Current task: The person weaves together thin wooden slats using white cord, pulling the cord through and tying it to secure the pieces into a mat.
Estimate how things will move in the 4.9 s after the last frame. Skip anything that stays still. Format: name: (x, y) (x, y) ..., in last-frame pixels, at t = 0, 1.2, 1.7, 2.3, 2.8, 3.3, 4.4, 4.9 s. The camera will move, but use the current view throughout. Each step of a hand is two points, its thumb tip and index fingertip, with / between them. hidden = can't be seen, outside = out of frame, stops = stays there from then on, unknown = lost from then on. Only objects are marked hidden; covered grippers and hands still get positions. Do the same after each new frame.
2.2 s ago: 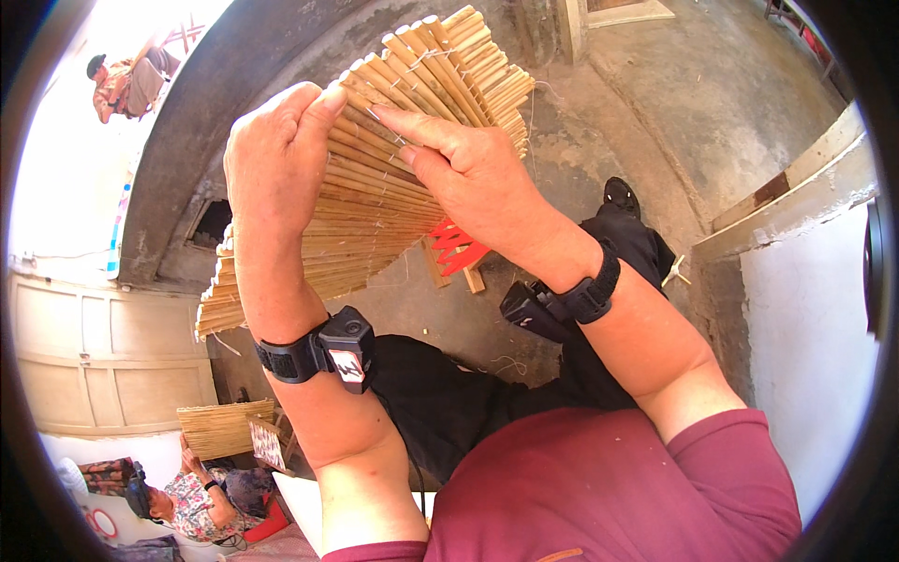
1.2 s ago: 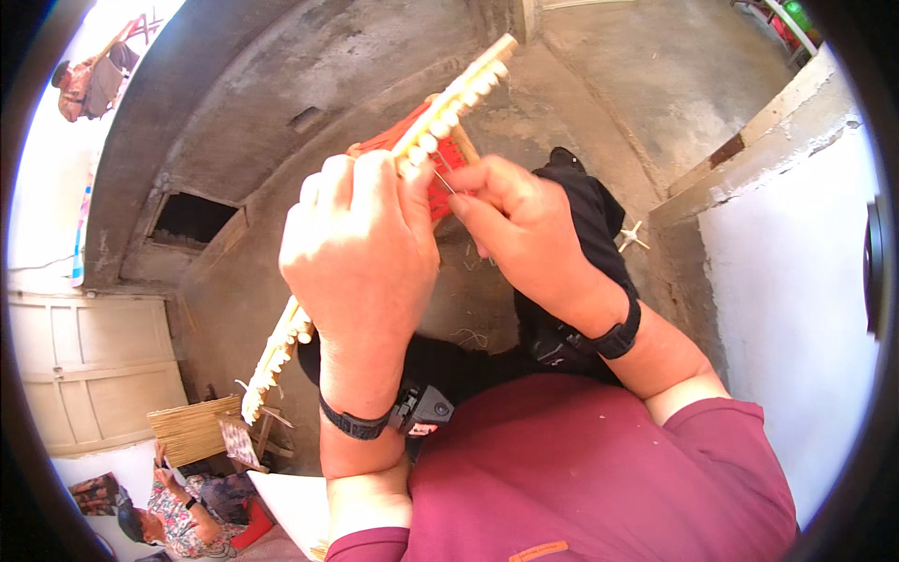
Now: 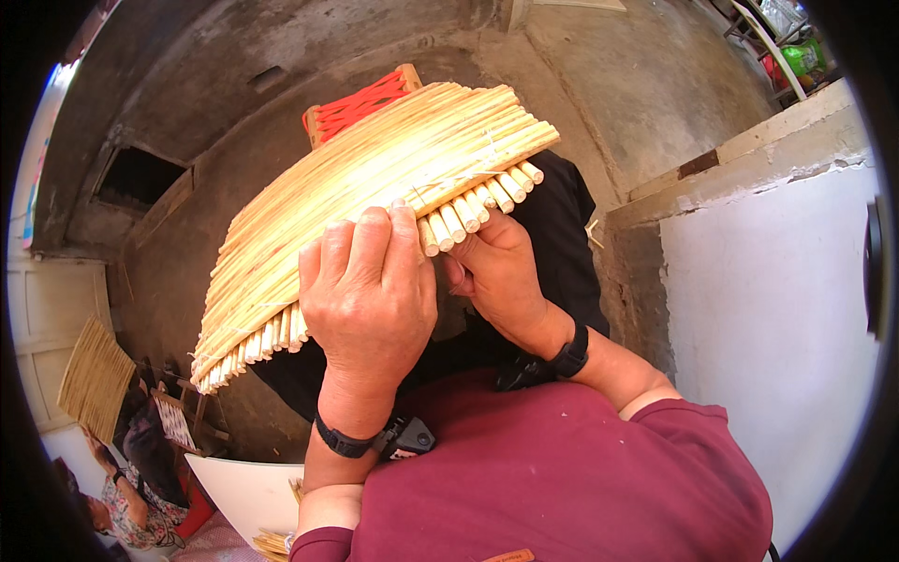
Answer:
wooden slat mat: (358, 176) (367, 216) (363, 209) (334, 204) (339, 201) (364, 160) (375, 166) (378, 165)
left hand: (410, 239)/(402, 209) (381, 291)/(398, 269) (378, 332)/(393, 317) (332, 281)/(322, 247) (328, 280)/(321, 251) (320, 233)/(339, 234) (334, 224)/(339, 223) (330, 225)/(332, 224)
right hand: (445, 227)/(436, 235) (450, 274)/(438, 267) (450, 272)/(440, 269) (453, 349)/(440, 328) (413, 241)/(409, 233) (365, 237)/(359, 230) (342, 228)/(339, 221) (295, 242)/(298, 240)

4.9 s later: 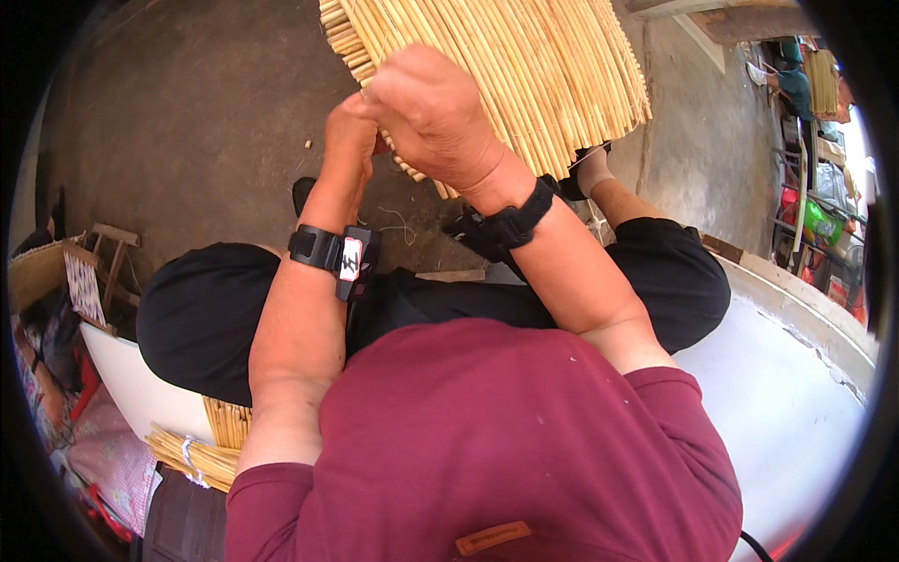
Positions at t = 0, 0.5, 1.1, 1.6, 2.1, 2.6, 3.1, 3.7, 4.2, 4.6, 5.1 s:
wooden slat mat: (499, 59) (488, 62) (484, 51) (477, 61) (484, 59) (481, 53) (483, 55) (487, 53) (493, 55) stops
white cord: hidden (632, 58) (519, 80) (490, 50) (470, 94) (524, 93) (525, 112) (509, 89) (524, 101) (501, 123) (421, 83)
metal needle: hidden hidden hidden (676, 14) hidden hidden hidden hidden hidden hidden (583, 175)
left hand: (391, 90)/(391, 89) (397, 91)/(398, 85) (403, 91)/(399, 95) (398, 93)/(398, 91) (398, 92)/(404, 87) (405, 95)/(405, 89) (404, 99)/(406, 97) (396, 99)/(403, 93) (399, 96)/(403, 91) (480, 176)/(490, 150) (170, 73)/(185, 38)
right hand: (373, 98)/(382, 98) (832, 94)/(824, 76) (417, 111)/(432, 104) (673, 28)/(671, 48) (505, 94)/(506, 75) (435, 116)/(443, 114) (416, 78)/(420, 104) (416, 66)/(422, 85) (431, 59)/(431, 80) (506, 136)/(516, 151) (583, 182)/(580, 195)

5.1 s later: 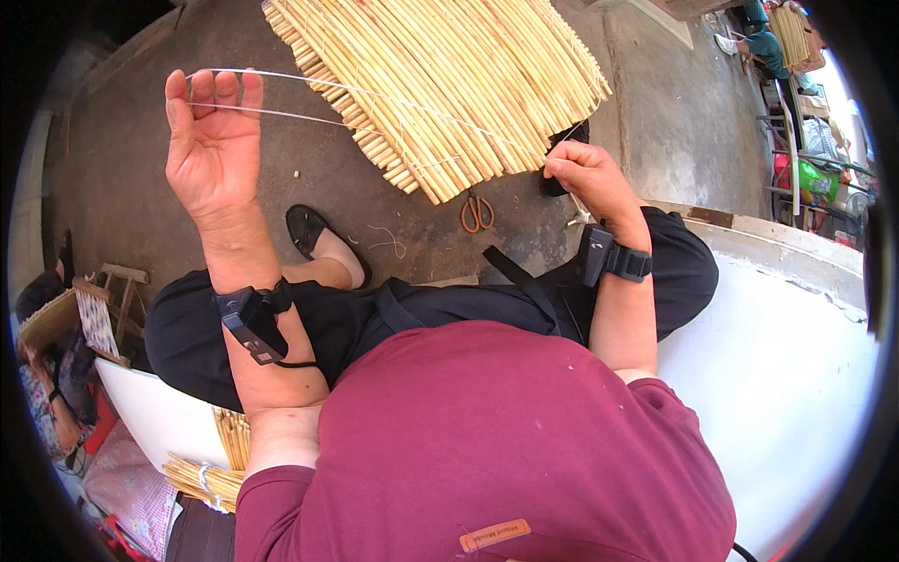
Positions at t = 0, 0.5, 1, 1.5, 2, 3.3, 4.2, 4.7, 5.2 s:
wooden slat mat: (442, 73) (442, 73) (442, 73) (442, 73) (428, 65) (434, 52) (427, 57) stops
white cord: (379, 96) (350, 86) (428, 63) (450, 93) (447, 90) hidden hidden hidden hidden
metal needle: (548, 159) (571, 155) (608, 143) hidden hidden hidden hidden hidden hidden
left hand: (168, 107)/(178, 78) (179, 100)/(199, 81) (228, 43)/(253, 46) (270, 96)/(254, 82) (367, 142)/(380, 143) (363, 134)/(376, 140) (368, 135)/(379, 137) (370, 138)/(379, 143) (372, 141)/(379, 140)
right hand: (549, 166)/(548, 178) (581, 167)/(582, 177) (626, 159)/(627, 160) (514, 75)/(513, 78) (419, 126)/(410, 124) (410, 109)/(409, 109) (405, 123)/(406, 123) (391, 126)/(398, 124) (390, 134)/(394, 131)

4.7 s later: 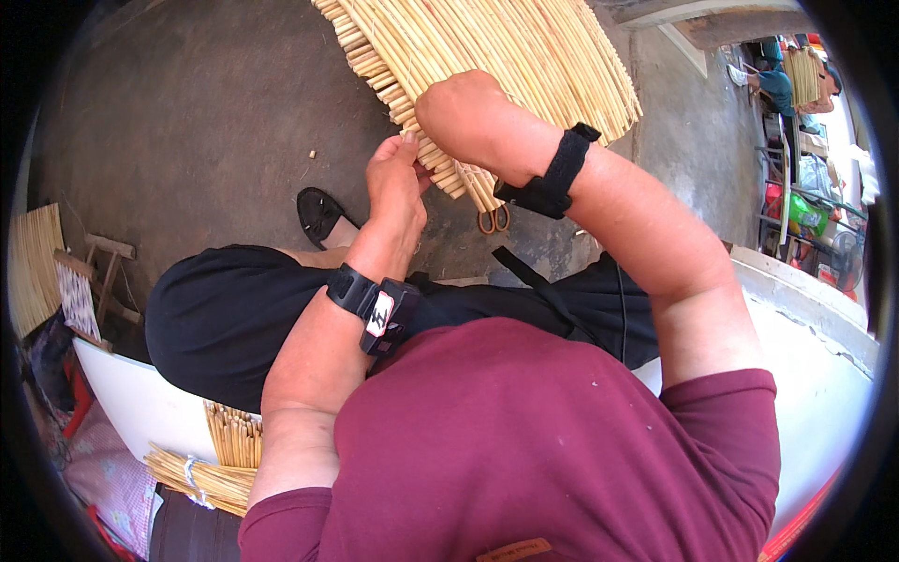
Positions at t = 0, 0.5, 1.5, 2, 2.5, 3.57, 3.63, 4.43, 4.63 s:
wooden slat mat: (485, 56) (484, 61) (481, 67) (532, 73) (691, 67) (595, 110) stops
white cord: hidden hidden (474, 112) (474, 112) hidden hidden hidden hidden (759, 176)
left hand: (411, 133)/(421, 140) (413, 137)/(420, 136) (435, 145)/(445, 142) (469, 140)/(452, 107) (555, 106)/(605, 71) (433, 191)/(470, 134) (434, 190)/(471, 134) (425, 165)/(477, 142) (424, 169)/(474, 140)
right hand: (443, 126)/(448, 124) (439, 133)/(442, 130) (520, 105)/(510, 81) (536, 195)/(540, 158) (752, 221)/(730, 147) (495, 163)/(495, 157) (491, 164)/(491, 158) (794, 201)/(788, 195) (859, 220)/(850, 205)

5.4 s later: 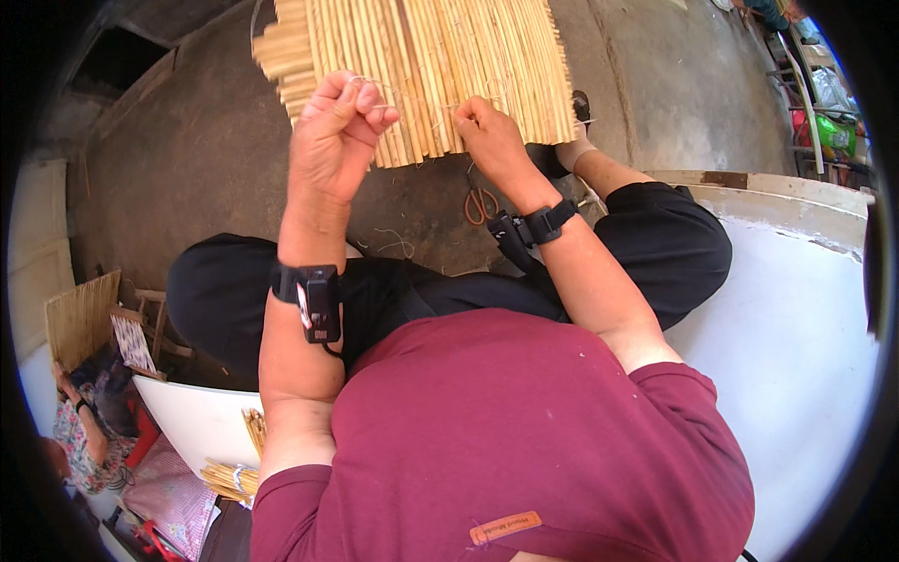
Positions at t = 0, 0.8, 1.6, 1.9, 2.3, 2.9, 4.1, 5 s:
wooden slat mat: (424, 59) (475, 46) (448, 52) (391, 120) (468, 126) (447, 135) (440, 148) (447, 136)
white cord: (407, 98) hidden (456, 29) (445, 139) (505, 120) (529, 124) (477, 105) (458, 197)
metal needle: hidden hidden (627, 89) hidden hidden hidden hidden (482, 106)
left hand: (350, 88)/(357, 77) (448, 101)/(458, 103) (313, 28)/(313, 8) (358, 73)/(348, 54) (447, 110)/(441, 107) (444, 101)/(410, 91) (451, 92)/(424, 80) (427, 97)/(407, 85)
right hand: (461, 115)/(464, 118) (469, 94)/(467, 104) (683, 76)/(674, 70) (549, 82)/(537, 84) (504, 107)/(499, 107) (543, 102)/(527, 117) (473, 112)/(458, 127) (492, 125)/(488, 105)

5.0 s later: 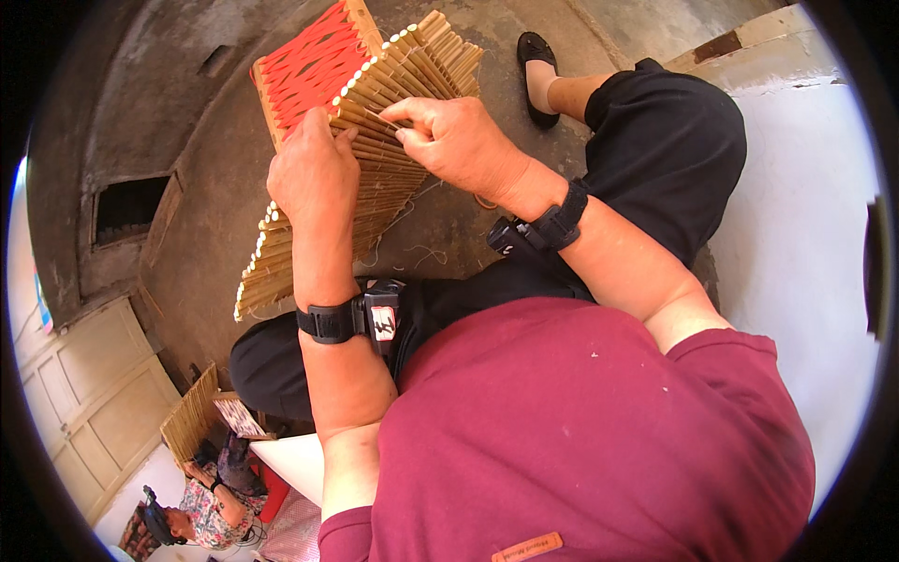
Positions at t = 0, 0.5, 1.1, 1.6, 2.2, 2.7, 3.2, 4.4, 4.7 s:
wooden slat mat: (372, 162) (371, 164) (378, 161) (383, 184) (386, 158) (386, 159) (391, 152) (393, 153) (394, 169)
white cord: (400, 214) (397, 211) (409, 134) (419, 156) (432, 183) (429, 182) (425, 182) (431, 183) hidden
metal needle: (384, 119) (381, 125) (407, 157) (452, 183) (429, 158) (425, 156) (423, 149) hidden hidden
left hand: (347, 134)/(321, 137) (347, 135)/(322, 134) (377, 186)/(359, 155) (419, 213)/(401, 169) (393, 193)/(382, 158) (391, 194)/(380, 158) (391, 187)/(380, 152) (393, 189)/(382, 148) (411, 203)/(400, 159)
right hand: (403, 131)/(390, 114) (397, 140)/(380, 119) (429, 170)/(418, 173) (476, 188)/(459, 189) (451, 168)/(436, 170) (448, 167)/(435, 174) (445, 159)/(433, 163) (441, 165)/(424, 163) (457, 176)/(440, 174)

